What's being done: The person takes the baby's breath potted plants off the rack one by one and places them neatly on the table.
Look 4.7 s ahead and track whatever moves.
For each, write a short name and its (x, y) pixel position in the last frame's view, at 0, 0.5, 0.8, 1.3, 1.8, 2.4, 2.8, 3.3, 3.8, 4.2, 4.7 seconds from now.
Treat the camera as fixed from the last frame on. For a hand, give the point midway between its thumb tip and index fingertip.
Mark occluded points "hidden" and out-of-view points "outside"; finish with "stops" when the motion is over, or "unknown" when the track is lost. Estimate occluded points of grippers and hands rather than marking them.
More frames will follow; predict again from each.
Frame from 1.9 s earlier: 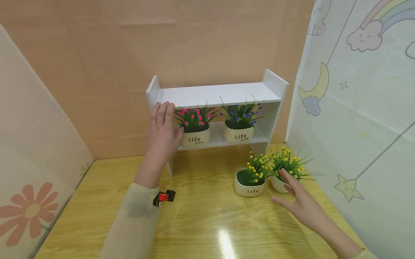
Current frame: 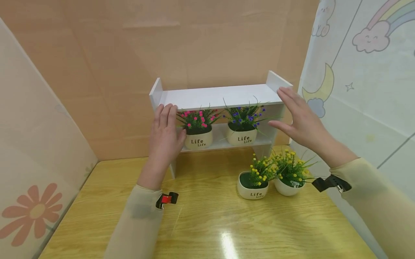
right hand: (279, 108) (273, 109) (270, 110) stops

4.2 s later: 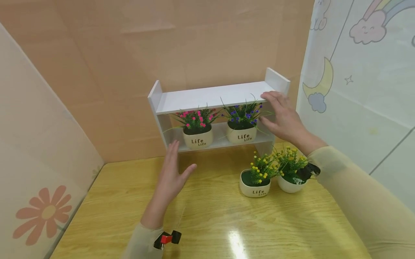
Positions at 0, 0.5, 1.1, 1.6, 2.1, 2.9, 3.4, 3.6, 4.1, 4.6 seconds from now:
pink-flowered plant in cream pot: (197, 130) (197, 130) (197, 130) (197, 131) (197, 131) (198, 131) (198, 131) (198, 132) (197, 136) (195, 140)
left hand: (189, 154) (189, 145) (192, 134) (195, 131) (196, 132) (197, 130) (198, 132) (198, 132) (198, 136) (195, 142)

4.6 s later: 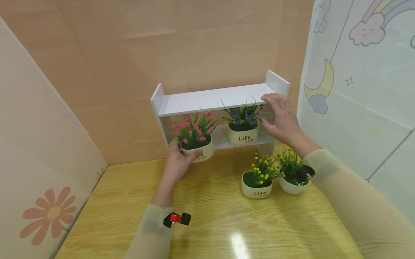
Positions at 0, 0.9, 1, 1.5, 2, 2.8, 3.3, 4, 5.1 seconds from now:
pink-flowered plant in cream pot: (196, 142) (196, 152) (197, 153) (201, 160) (208, 168) (210, 176) (214, 179) (220, 182) (221, 182)
left hand: (197, 144) (194, 154) (195, 155) (203, 163) (208, 172) (216, 180) (217, 181) (223, 184) (223, 184)

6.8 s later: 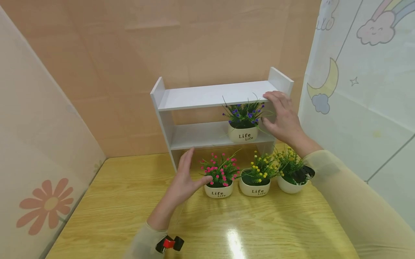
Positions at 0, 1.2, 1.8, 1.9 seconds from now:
left hand: (205, 163) (220, 135) (227, 127) (228, 127)

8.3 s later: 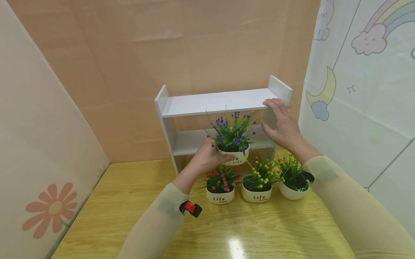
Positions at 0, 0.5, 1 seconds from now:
purple-flowered plant in cream pot: (233, 145) (231, 148) (222, 146)
left hand: (240, 148) (239, 149) (228, 149)

